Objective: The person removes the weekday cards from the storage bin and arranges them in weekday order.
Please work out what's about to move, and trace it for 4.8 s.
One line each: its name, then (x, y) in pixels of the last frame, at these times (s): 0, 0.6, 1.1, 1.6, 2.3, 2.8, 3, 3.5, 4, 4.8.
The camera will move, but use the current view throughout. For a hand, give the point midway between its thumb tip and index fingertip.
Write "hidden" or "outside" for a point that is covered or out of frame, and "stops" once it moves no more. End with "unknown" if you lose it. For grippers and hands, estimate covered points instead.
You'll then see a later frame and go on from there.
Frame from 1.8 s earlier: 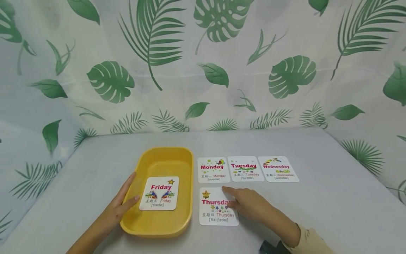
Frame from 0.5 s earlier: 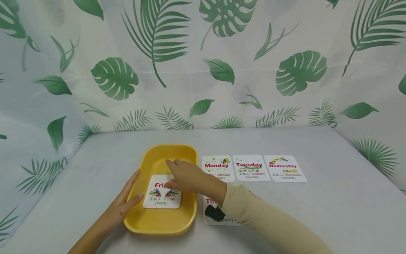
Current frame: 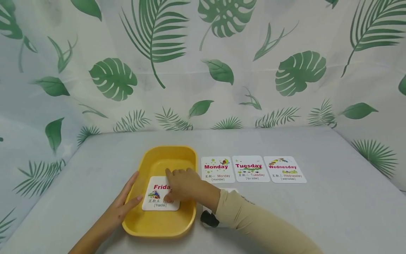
Friday flashcard: (162, 193) (162, 194) (161, 195) (162, 195) (162, 177) (186, 171) (210, 174) (254, 197) (261, 204) (261, 205)
right hand: (173, 184) (173, 185) (174, 186) (173, 188) (172, 168) (199, 159) (222, 162) (266, 183) (276, 196) (275, 197)

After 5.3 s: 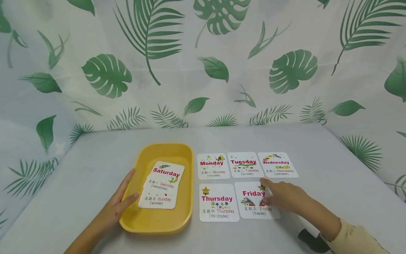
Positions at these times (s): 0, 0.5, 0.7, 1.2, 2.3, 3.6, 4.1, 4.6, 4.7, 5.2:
Saturday flashcard: (164, 177) (164, 177) (164, 177) (164, 177) (159, 177) (235, 175) (294, 194) (296, 200) (299, 200) (307, 199)
right hand: (269, 192) (269, 191) (269, 192) (247, 178) (170, 174) (248, 167) (301, 182) (301, 191) (302, 191) (314, 189)

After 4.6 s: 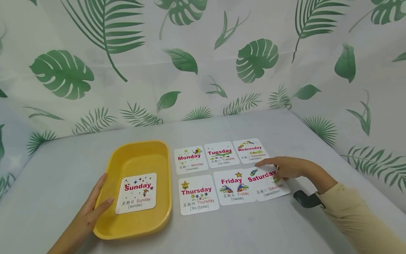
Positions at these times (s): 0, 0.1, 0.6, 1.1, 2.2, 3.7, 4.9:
Saturday flashcard: (266, 182) (269, 182) (276, 179) (273, 181) (268, 182) stops
right hand: (272, 173) (273, 173) (283, 170) (280, 173) (245, 157) (142, 181) unknown

